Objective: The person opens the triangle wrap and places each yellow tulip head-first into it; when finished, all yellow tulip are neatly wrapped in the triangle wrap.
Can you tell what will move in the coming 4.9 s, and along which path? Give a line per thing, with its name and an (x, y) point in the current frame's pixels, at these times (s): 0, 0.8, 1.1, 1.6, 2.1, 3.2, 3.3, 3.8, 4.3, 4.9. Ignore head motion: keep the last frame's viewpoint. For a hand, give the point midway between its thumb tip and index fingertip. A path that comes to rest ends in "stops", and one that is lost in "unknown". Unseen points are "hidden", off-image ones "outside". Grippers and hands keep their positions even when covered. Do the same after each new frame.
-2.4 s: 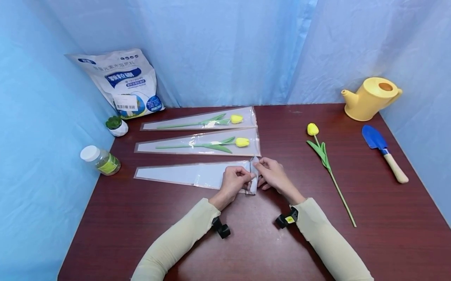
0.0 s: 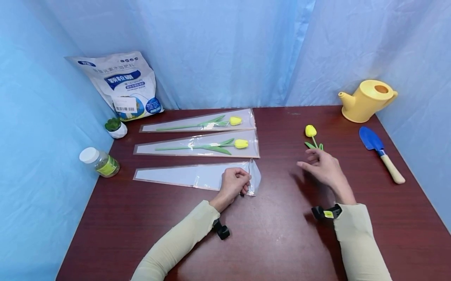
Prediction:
yellow tulip with green stem: (329, 173) (329, 173) (329, 172) (330, 173) (330, 172) (328, 157) (328, 156) (330, 153) (333, 154) (336, 158)
right hand: (304, 157) (329, 175) (331, 179) (332, 178) (333, 179) (326, 159) (326, 157) (328, 151) (329, 154) (330, 157)

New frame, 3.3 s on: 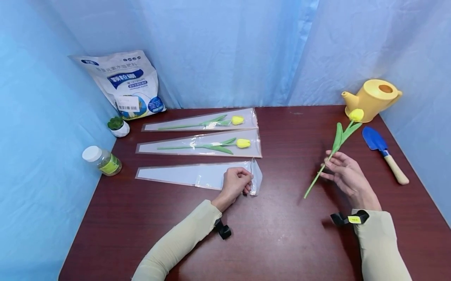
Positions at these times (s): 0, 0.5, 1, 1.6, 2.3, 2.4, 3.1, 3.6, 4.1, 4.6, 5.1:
yellow tulip with green stem: (330, 156) (333, 153) (337, 155) (339, 158) (332, 160) (329, 161) (317, 161) (313, 161) (305, 159) (301, 156) (300, 156)
left hand: (257, 176) (257, 176) (256, 176) (257, 176) (257, 176) (257, 176) (261, 174) (264, 168) (268, 166) stops
right hand: (329, 158) (331, 151) (332, 154) (333, 157) (326, 159) (323, 159) (311, 159) (308, 158) (301, 156) (304, 151) (308, 150)

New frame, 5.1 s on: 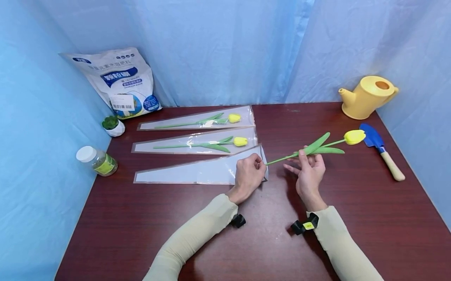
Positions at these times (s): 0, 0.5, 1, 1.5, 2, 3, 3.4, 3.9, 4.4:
yellow tulip with green stem: (297, 155) (282, 158) (277, 159) (267, 162) (261, 164) (251, 165) (244, 167) (238, 168) (228, 168)
right hand: (305, 148) (291, 152) (299, 150) (288, 154) (289, 154) (288, 157) (282, 159) (281, 159) (271, 157)

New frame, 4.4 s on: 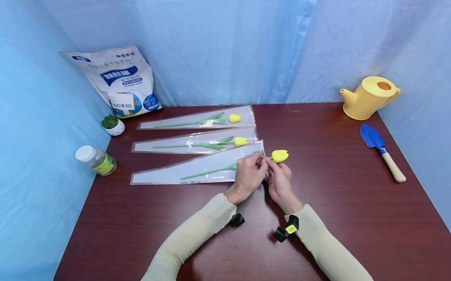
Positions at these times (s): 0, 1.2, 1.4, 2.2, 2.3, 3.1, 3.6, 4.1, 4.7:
yellow tulip with green stem: (228, 168) (232, 167) (233, 166) (231, 165) (231, 165) (225, 167) (223, 166) (218, 166) (205, 170)
left hand: (268, 160) (241, 163) (237, 165) (233, 159) stops
right hand: (271, 157) (275, 156) (276, 155) (287, 148) (287, 148) (280, 149) (279, 152) (280, 151) (273, 153)

